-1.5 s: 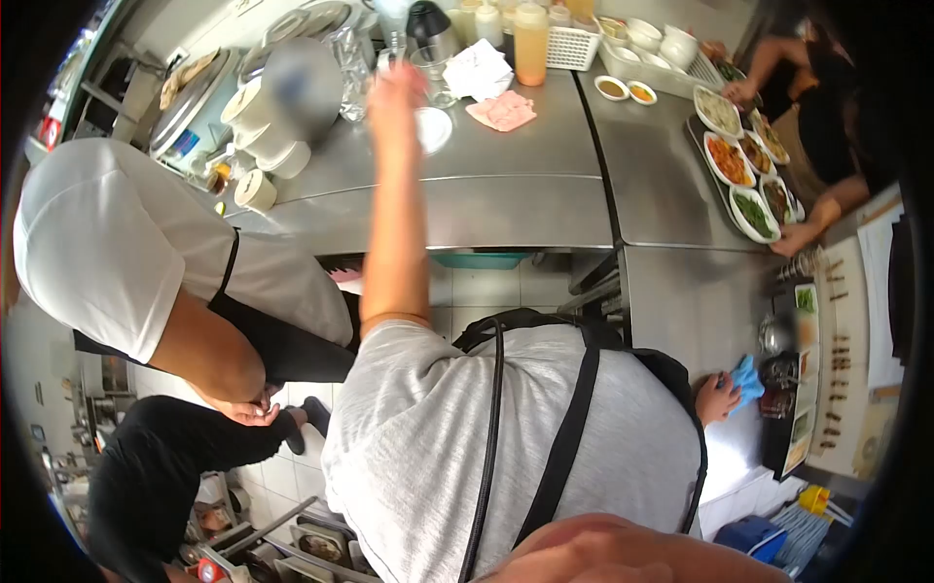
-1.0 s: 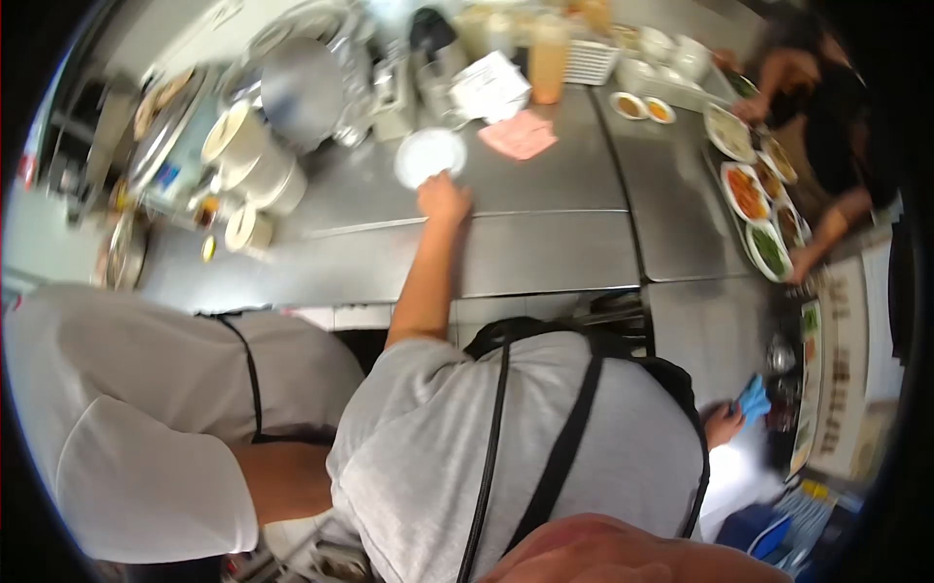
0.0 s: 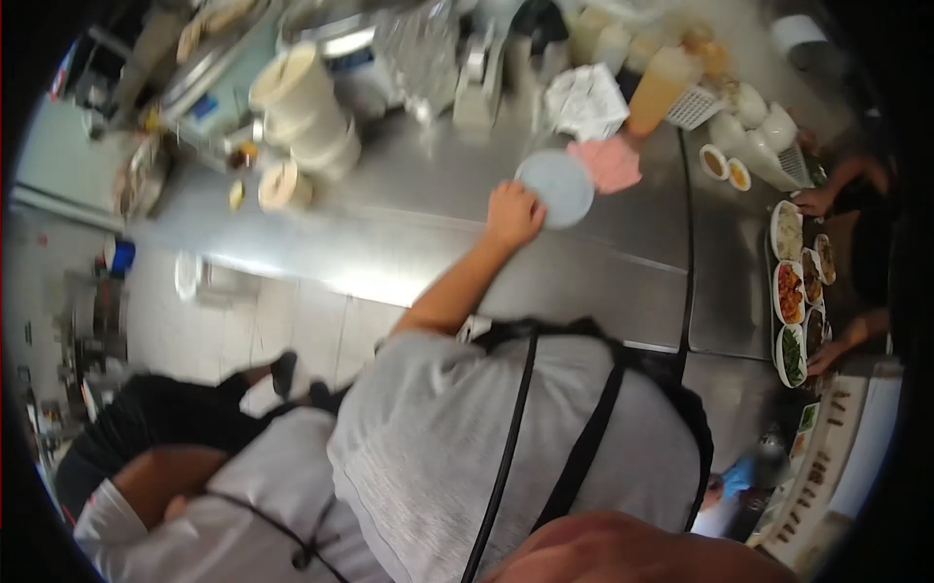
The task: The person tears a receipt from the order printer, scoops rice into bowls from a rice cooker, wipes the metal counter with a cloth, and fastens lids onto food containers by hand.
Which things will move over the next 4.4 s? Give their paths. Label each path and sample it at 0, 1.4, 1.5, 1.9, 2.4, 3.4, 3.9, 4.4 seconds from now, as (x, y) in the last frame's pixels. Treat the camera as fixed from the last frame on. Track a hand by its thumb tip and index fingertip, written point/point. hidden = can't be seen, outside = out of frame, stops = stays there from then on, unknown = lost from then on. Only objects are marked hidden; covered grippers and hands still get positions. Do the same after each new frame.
translucent round plastic lid: (555, 188) (572, 203) (580, 223) (656, 297) (680, 327) (684, 331) (699, 319) (707, 320)
left hand: (542, 210)/(531, 210) (547, 174)/(538, 167) (558, 187)/(553, 183) (647, 249)/(651, 246) (670, 277)/(686, 276) (688, 322)/(684, 325) stops
right hand: (717, 479)/(722, 482) (714, 480)/(722, 484) (712, 484)/(720, 490) (699, 366)/(706, 357) (701, 339)/(688, 331) (682, 334)/(672, 328) (671, 331)/(672, 329) (681, 334)/(685, 332)

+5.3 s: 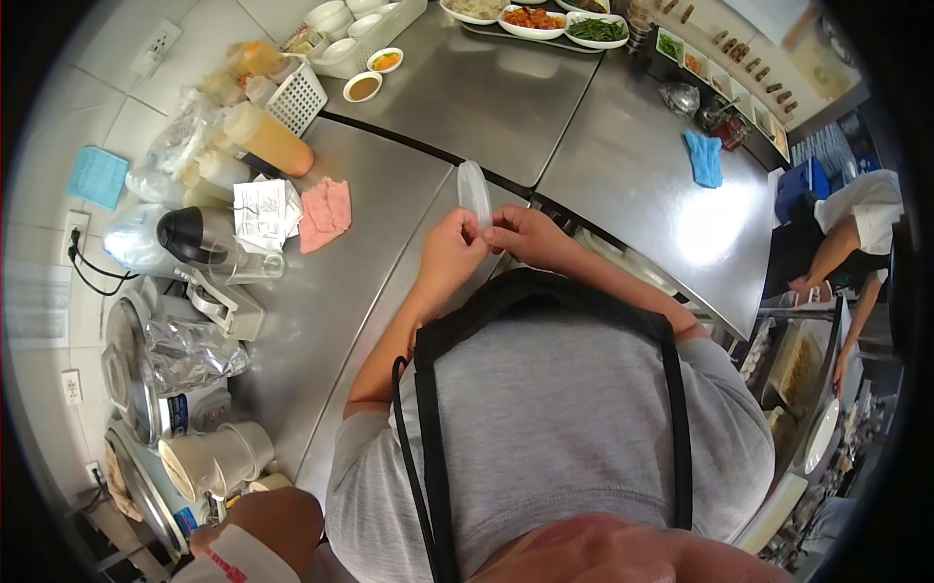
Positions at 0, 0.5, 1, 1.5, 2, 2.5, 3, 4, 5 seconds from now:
translucent round plastic lid: (474, 197) (494, 198) (491, 200) (485, 204) (364, 157) (376, 175) stops
left hand: (485, 233)/(475, 234) (482, 227)/(476, 228) (452, 205)/(449, 201) (453, 208)/(459, 206) (371, 197)/(362, 183) (386, 217)/(361, 196) (388, 216)/(362, 195) (464, 549)/(567, 471) (476, 578)/(539, 523)
right hand: (486, 233)/(487, 233) (487, 239)/(494, 242) (502, 226)/(506, 233) (491, 237)/(489, 231) (561, 190)/(560, 178) (583, 188)/(588, 169) (586, 191)/(588, 173) (587, 196)/(593, 179) (590, 196)/(594, 179)

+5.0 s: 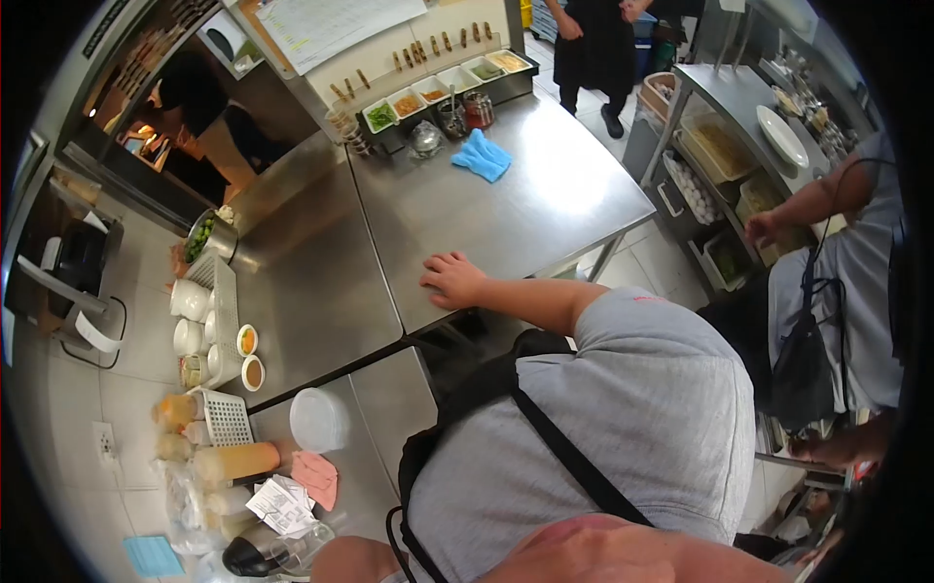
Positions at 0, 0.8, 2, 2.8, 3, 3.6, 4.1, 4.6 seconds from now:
white paper receipt: hidden hidden (54, 232) (47, 249) (58, 235) (174, 296) (321, 350) (270, 388)
right hand: (436, 298)/(426, 284) (436, 298)/(425, 285) (378, 274)/(368, 266) (347, 278)/(340, 272) (349, 278)/(342, 273) (341, 286)/(332, 276) (331, 351)/(322, 349) (324, 305)/(319, 310)

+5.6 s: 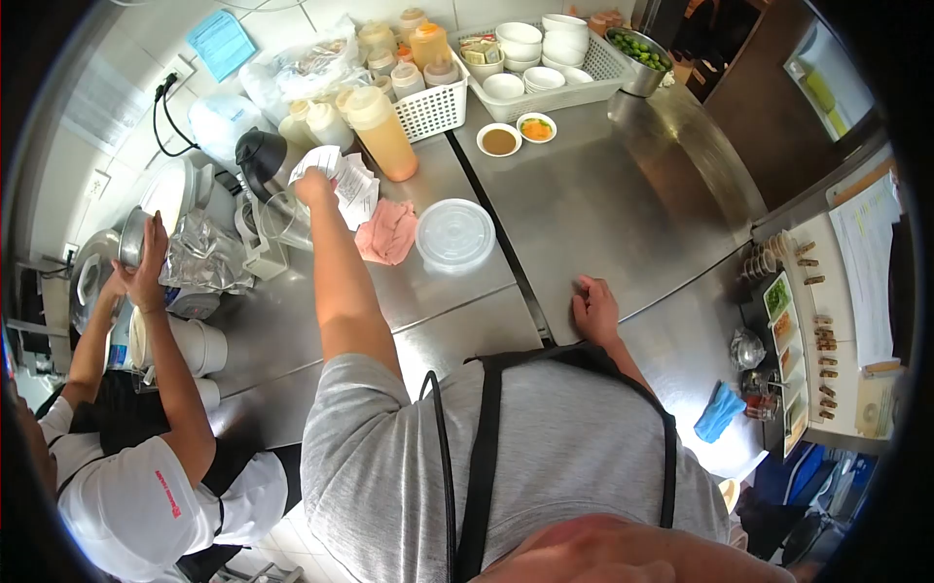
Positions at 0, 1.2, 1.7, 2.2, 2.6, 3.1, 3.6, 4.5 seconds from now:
white ceramic bowl: (518, 35) (518, 35) (520, 37) (515, 40) (577, 35) (629, 203) (616, 212) (616, 212)
white ceramic bowl: hidden hidden hidden hidden (563, 38) (563, 38) (523, 46) (651, 187)
left hand: (313, 166)/(311, 163) (415, 158)/(419, 174) (538, 63)/(527, 40) (533, 56)/(519, 46) (587, 53)/(576, 53) (620, 199)/(622, 188) (530, 62)/(519, 57) (626, 214)/(628, 202)
right hand: (579, 298)/(582, 281) (617, 268)/(616, 263) (657, 246)/(656, 244) stops

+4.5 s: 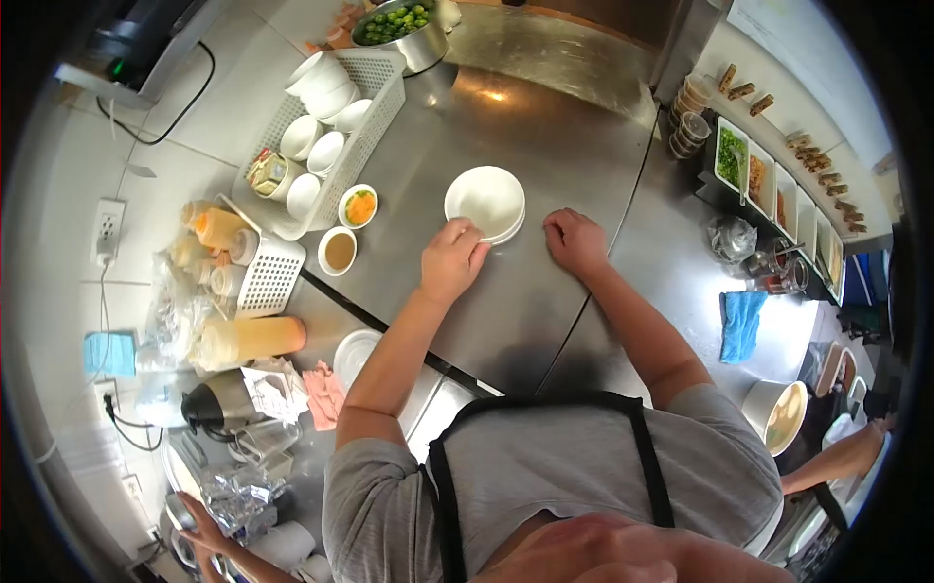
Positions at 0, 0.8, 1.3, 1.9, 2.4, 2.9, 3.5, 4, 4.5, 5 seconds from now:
white ceramic bowl: (492, 217) (473, 333) (378, 463) (337, 471) stops
white ceramic bowl: (483, 201) (464, 351) (363, 474) (324, 478) stops
left hand: (486, 243)/(477, 229) (460, 368)/(451, 342) (383, 488)/(379, 471) (326, 490)/(334, 480) (329, 492)/(337, 483) (336, 493)/(333, 486) stops
right hand: (555, 226)/(553, 224) (548, 228)/(546, 223) (557, 256)/(557, 253) (565, 308)/(565, 303) (565, 302)/(568, 299) (552, 254)/(555, 247) stops

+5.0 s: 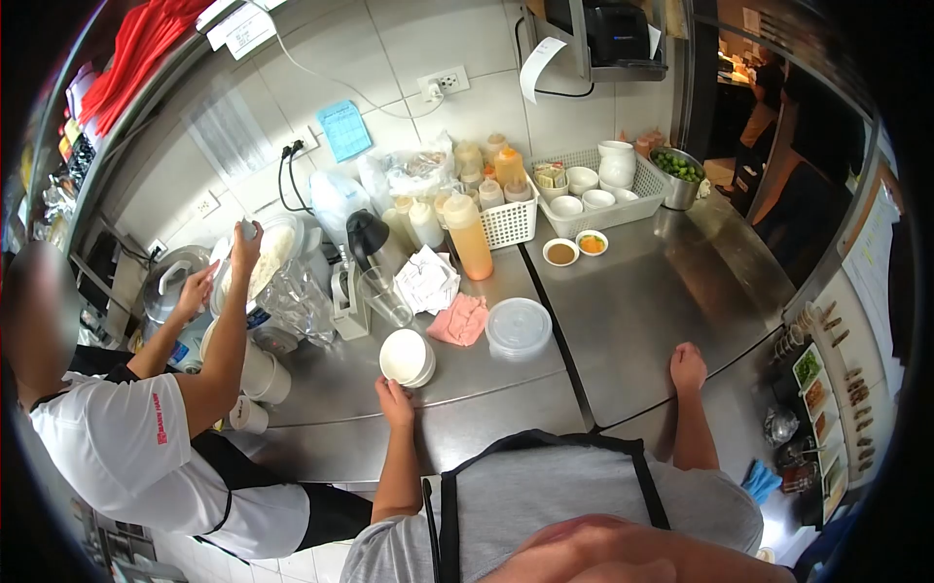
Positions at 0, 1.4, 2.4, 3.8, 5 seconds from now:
white ceramic bowl: (403, 356) (405, 352) (355, 361) stops
left hand: (390, 380)/(388, 376) (389, 360)/(381, 355) (346, 379)/(343, 383) (315, 416)/(320, 418) (333, 370)/(341, 378)
right hand: (680, 352)/(681, 351) (680, 353)/(681, 351) (679, 351)/(680, 348) (678, 349)/(683, 345) (252, 330)/(249, 321)

